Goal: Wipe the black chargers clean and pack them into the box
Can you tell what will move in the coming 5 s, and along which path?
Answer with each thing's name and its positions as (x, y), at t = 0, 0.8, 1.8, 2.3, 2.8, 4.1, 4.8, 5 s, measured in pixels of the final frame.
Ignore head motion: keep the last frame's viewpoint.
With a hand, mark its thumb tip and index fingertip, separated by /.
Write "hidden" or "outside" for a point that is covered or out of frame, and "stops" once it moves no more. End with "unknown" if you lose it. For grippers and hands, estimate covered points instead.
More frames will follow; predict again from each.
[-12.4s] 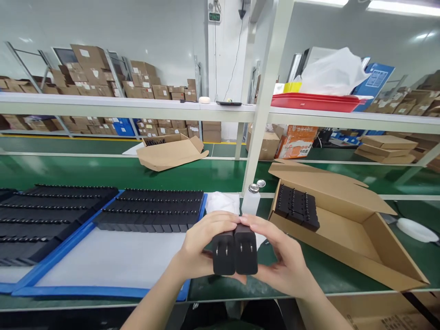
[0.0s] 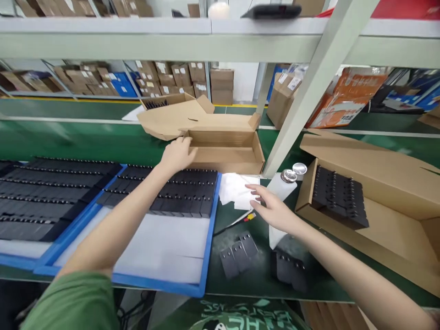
bunch of black chargers: (239, 255) (251, 265) (247, 271) (242, 270) (241, 266) (308, 282) (306, 299) (305, 298)
single black charger: hidden hidden (279, 280) (302, 236) (283, 240) hidden hidden hidden
left hand: (200, 156)/(196, 147) (246, 280)/(242, 252) (249, 286)/(241, 237) (251, 281)/(232, 232) (251, 274)/(235, 232) (295, 288)/(299, 256) (283, 304)/(297, 264) (279, 302)/(295, 263)
right hand: (251, 201)/(245, 187) (267, 272)/(253, 249) (291, 302)/(288, 254) (309, 251)/(316, 224) (289, 255)/(284, 227) (309, 300)/(310, 255) (305, 317)/(317, 273) (304, 323)/(316, 272)

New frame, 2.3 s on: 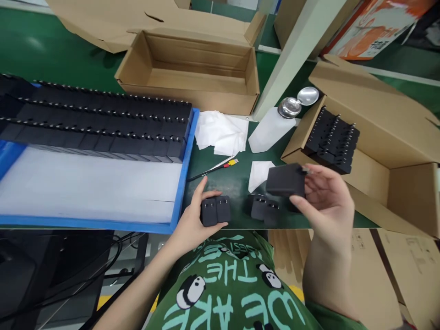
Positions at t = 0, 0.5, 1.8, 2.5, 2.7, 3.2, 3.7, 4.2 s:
bunch of black chargers: (215, 211) (210, 209) (270, 227) (260, 236) (260, 233) (250, 226) (240, 230) (217, 207)
single black charger: (285, 181) (262, 185) hidden hidden hidden hidden hidden hidden
left hand: (223, 219)/(206, 177) (224, 214)/(210, 177) (266, 228)/(279, 201) (251, 255)/(284, 222) (246, 256)/(285, 225) (244, 256)/(273, 217) (281, 323)/(259, 209) (222, 214)/(219, 188)
right hand: (290, 195)/(306, 169) (266, 199)/(267, 171) (278, 237)/(291, 200) (275, 265)/(316, 235) (273, 274)/(323, 242) (268, 301)/(316, 231) (266, 321)/(269, 196) (291, 186)/(283, 173)

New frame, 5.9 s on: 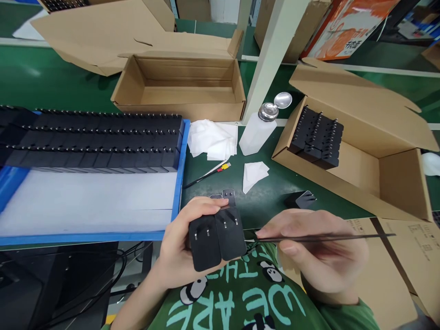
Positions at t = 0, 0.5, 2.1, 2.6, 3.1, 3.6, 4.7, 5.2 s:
thin black pen-like tool: (322, 237) (326, 242) (332, 282) (322, 272) (316, 279) (309, 285) (308, 275) (306, 278)
right hand: (277, 244)/(284, 234) (277, 244)/(282, 235) (274, 248)/(264, 259) (270, 248)/(260, 251) unknown

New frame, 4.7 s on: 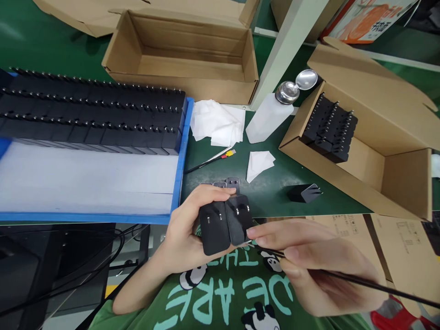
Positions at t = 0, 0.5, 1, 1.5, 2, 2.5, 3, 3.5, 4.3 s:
bunch of black chargers: (226, 224) (225, 225) (226, 225) (221, 228) (224, 231) (240, 232) (237, 246) hidden hidden
left hand: (239, 240)/(229, 199) (240, 241)/(229, 200) (240, 240)/(231, 201) (238, 245)/(224, 201) (239, 259)/(209, 188) unknown

